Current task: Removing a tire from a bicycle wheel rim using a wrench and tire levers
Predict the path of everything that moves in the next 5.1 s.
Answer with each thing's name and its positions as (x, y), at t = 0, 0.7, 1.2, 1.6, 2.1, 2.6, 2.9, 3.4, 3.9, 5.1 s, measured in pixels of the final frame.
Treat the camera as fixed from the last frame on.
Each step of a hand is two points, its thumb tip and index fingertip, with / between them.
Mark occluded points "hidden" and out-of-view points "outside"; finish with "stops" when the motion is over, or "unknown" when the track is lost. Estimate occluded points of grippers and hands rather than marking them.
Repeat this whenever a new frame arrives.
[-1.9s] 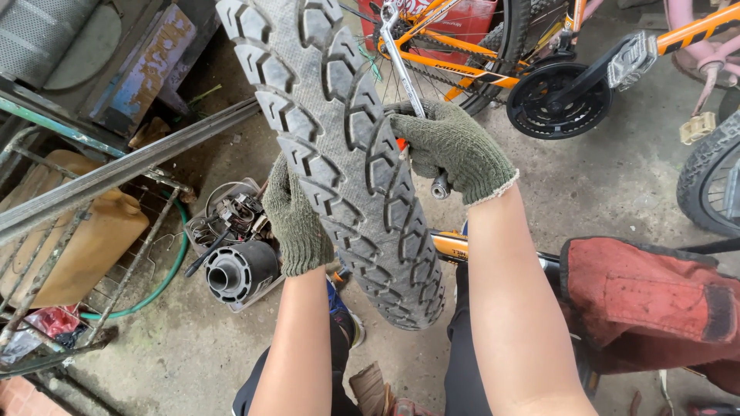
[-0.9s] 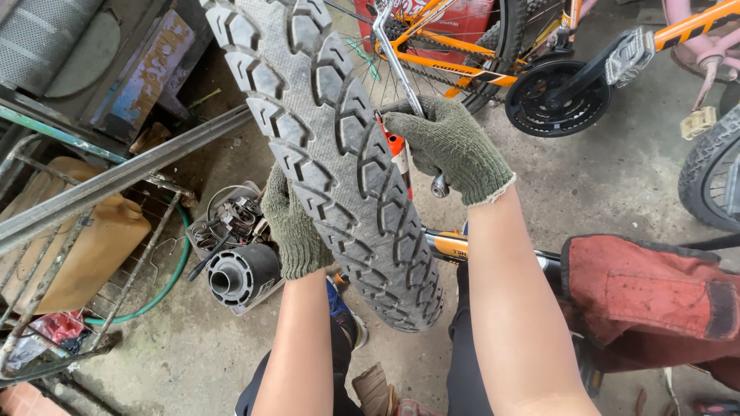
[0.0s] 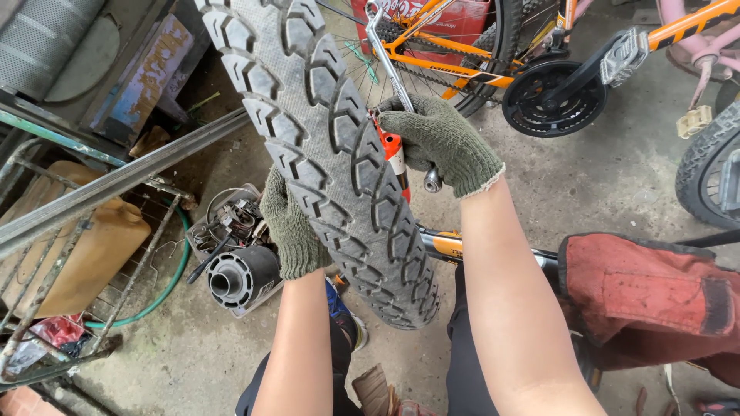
silver ring wrench: (404, 97) (422, 87) (507, 123) (610, 259) (521, 365) (471, 388) (475, 412) outside outside (414, 373)
small bicycle wheel with white rim and knobby tire: (328, 156) (338, 155) (403, 301) stops
small metal axle nut: (375, 113) (402, 100) (479, 125) (473, 241) (466, 377) (434, 398) (431, 413) hidden hidden hidden
left hand: (300, 174)/(294, 154) (295, 177)/(304, 163) (362, 240)/(368, 228) (440, 314)/(467, 316) (466, 363)/(485, 367) (464, 384)/(471, 366) (420, 331)/(445, 343) (441, 339)/(462, 344) (433, 331)/(448, 334) (360, 299)/(365, 289)
right hand: (386, 116)/(381, 115) (412, 102)/(420, 112) (481, 122)/(498, 153) (565, 261)/(561, 260) (446, 379)/(478, 380) (431, 408)/(443, 393) outside/(432, 404) outside outside (386, 369)/(369, 340)

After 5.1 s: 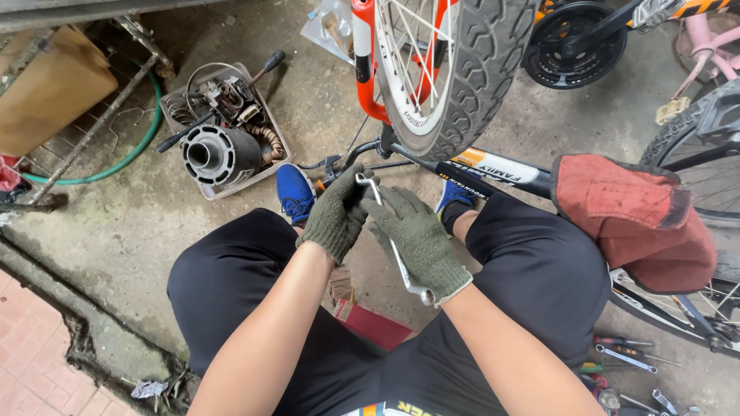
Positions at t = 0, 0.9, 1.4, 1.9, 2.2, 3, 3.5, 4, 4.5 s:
silver ring wrench: (393, 240) (410, 234) (387, 261) (390, 249) (410, 226) (421, 222) stops
small bicycle wheel with white rim and knobby tire: (449, 40) (449, 40) (449, 40) (449, 40) (449, 40) (449, 40) (449, 40) outside outside
left hand: (355, 170)/(358, 168) (367, 198)/(364, 187) (355, 206)/(350, 196) (353, 206)/(347, 199) (355, 203)/(349, 197) (371, 207)/(373, 201) (384, 137)/(369, 136) (390, 119)/(416, 131) (398, 113)/(420, 123)
right hand: (370, 227)/(359, 201) (417, 241)/(424, 244) (403, 265)/(407, 272) (407, 259)/(409, 264) (408, 247)/(416, 252) (415, 221)/(433, 214) (427, 166)/(439, 158) (473, 125)/(567, 42) (424, 115)/(465, 40)

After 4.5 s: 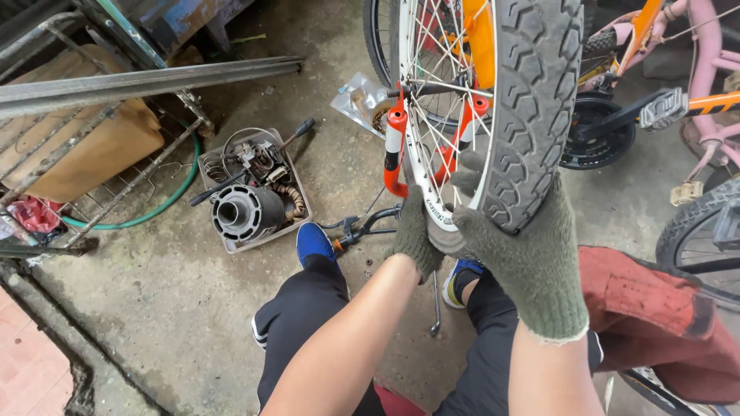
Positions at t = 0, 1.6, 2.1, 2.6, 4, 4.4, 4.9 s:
small bicycle wheel with white rim and knobby tire: (480, 92) (547, 86) (554, 216) (589, 320) (452, 333) (445, 353) (459, 365)
left hand: (419, 186)/(438, 194) (433, 158)/(438, 174) (430, 192)/(446, 206) (402, 211)/(391, 202) (324, 201)/(318, 190) (328, 206)/(324, 193) (341, 207)/(334, 192)
right hand: (456, 217)/(495, 157) (475, 335)/(496, 313) unknown

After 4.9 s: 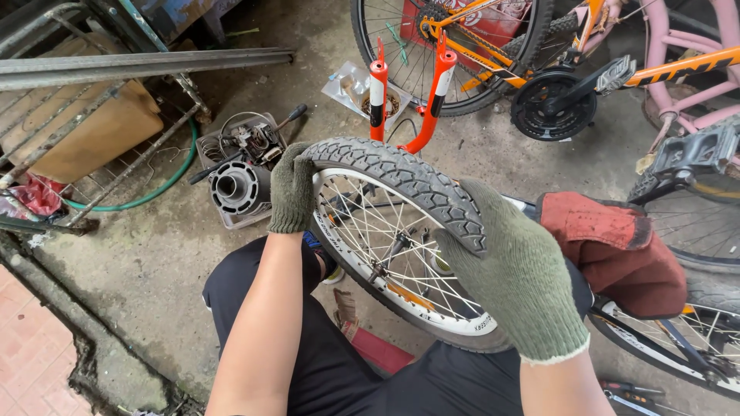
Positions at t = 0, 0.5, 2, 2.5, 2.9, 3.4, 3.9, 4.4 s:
small bicycle wheel with white rim and knobby tire: (410, 243) (414, 243) (358, 213) (281, 219) (274, 230) (284, 225) (271, 237) (271, 232)
left hand: (324, 166)/(317, 150) (328, 159)/(326, 153) (286, 191)/(289, 184) (254, 191)/(265, 196) (263, 206)/(263, 208) (277, 202)/(273, 217) (282, 204)/(259, 213) (287, 210)/(266, 202)
right hand: (447, 246)/(469, 189) (490, 302)/(520, 271) (379, 228)/(395, 178) (286, 231)/(297, 193) (279, 240)/(283, 215) (282, 239)/(289, 214) (277, 276)/(275, 236) (264, 288)/(276, 236)

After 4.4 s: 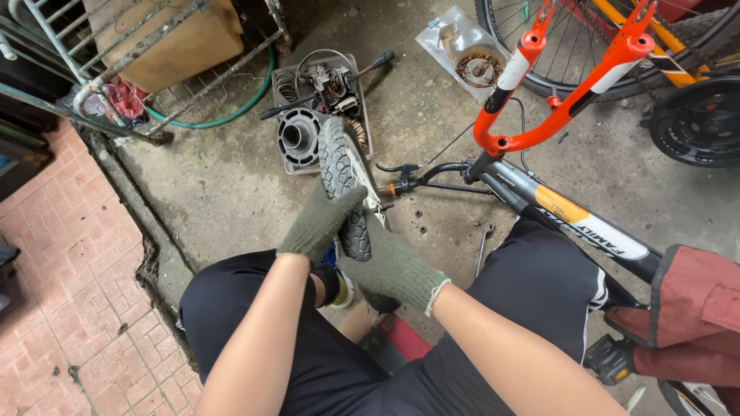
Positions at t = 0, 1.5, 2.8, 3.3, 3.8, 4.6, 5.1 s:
small bicycle wheel with white rim and knobby tire: (353, 208) (374, 185) (361, 187) (359, 182) (370, 190) (421, 182) (430, 180)
left hand: (379, 192)/(353, 170) (365, 174)/(346, 148) (393, 161)/(395, 138) (393, 163)/(389, 132) (428, 185)/(418, 181) (460, 160)/(475, 134) (485, 182)/(468, 146)
right hand: (333, 267)/(354, 209) (393, 203)/(402, 196) (393, 177)/(392, 177) (396, 176)/(399, 171) (435, 221)/(439, 197) (486, 220)/(516, 186) (514, 217)/(533, 191)

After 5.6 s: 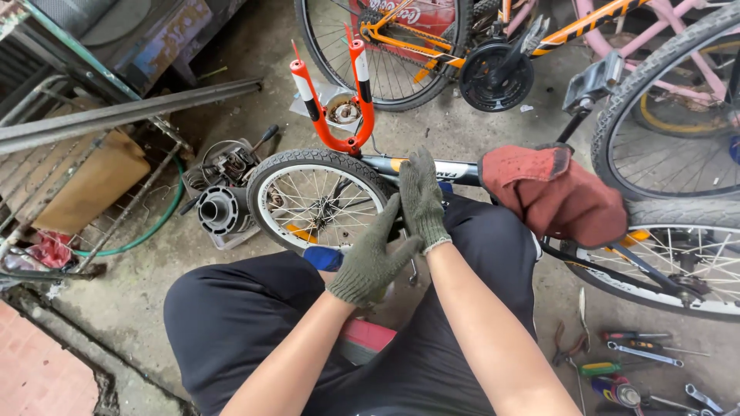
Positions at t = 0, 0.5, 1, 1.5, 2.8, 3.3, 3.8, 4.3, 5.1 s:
left hand: (414, 231)/(396, 191) (458, 214)/(437, 179) (577, 222)/(581, 181) (688, 236)/(699, 200) outside (705, 337)/(698, 292) (694, 337)/(687, 325) (694, 340)/(683, 329) (692, 346)/(686, 335)
right hand: (407, 158)/(419, 152) (427, 153)/(442, 151) (540, 187)/(552, 183) (612, 228)/(622, 214) (724, 368)/(731, 369) (584, 316)/(592, 319) (618, 317)/(632, 316) (623, 316)/(626, 316) (605, 330)/(602, 336)

